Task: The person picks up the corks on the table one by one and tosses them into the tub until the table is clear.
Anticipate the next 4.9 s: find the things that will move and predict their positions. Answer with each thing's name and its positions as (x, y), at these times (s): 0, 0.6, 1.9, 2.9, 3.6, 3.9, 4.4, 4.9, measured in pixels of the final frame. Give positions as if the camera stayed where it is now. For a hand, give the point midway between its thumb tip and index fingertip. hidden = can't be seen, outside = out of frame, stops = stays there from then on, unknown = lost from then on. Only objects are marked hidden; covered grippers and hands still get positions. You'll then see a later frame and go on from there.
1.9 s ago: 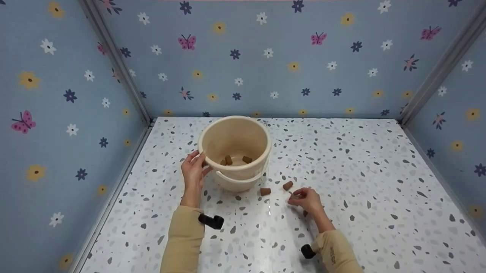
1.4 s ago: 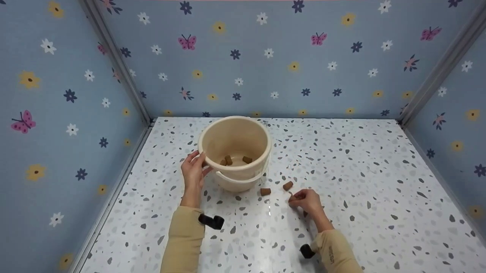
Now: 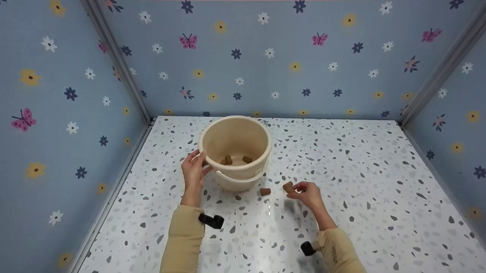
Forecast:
brown cork: (290, 190) (286, 180) (269, 150) (252, 146) hidden hidden hidden hidden
right hand: (285, 188) (280, 178) (262, 148) (242, 144) (250, 141) (256, 142) (266, 147) (272, 156)

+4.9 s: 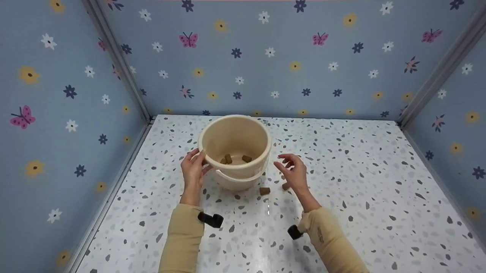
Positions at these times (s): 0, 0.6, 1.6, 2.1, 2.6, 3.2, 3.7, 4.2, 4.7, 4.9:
brown cork: (286, 186) (286, 186) (286, 186) (287, 185) (288, 184) (287, 179) (286, 173) (283, 167) (278, 161) (274, 156)
right hand: (271, 156) (275, 167) (282, 180) (282, 184) (282, 184) (281, 178) (280, 173) (278, 166) (273, 158) (269, 155)

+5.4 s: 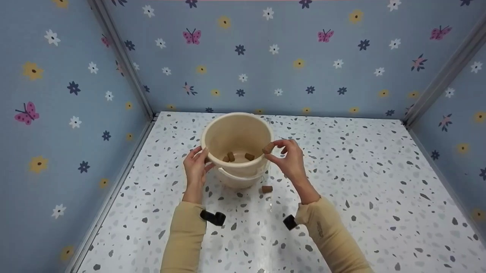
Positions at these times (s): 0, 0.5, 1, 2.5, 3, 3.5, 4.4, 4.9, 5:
brown cork: (268, 148) (261, 143) (254, 139) hidden hidden hidden hidden hidden hidden
right hand: (263, 147) (256, 143) (250, 138) (257, 151) (265, 158) (263, 167) (261, 179) (262, 183) (262, 184)

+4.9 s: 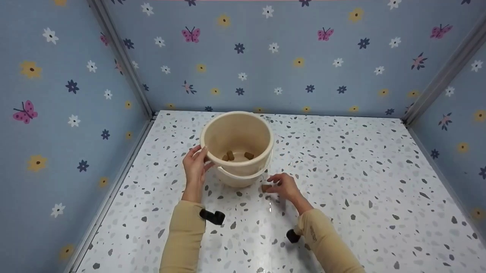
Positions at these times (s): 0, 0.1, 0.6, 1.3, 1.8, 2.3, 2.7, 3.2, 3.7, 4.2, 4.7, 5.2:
brown cork: (267, 188) (267, 188) (267, 188) (267, 188) (267, 190) (270, 190) (271, 191) (274, 189) (275, 185) (273, 177) (267, 166) (260, 152)
right hand: (261, 182) (261, 183) (262, 185) (261, 186) (262, 187) (264, 188) (265, 188) (268, 187) (270, 183) (267, 175) (262, 164) (254, 150)

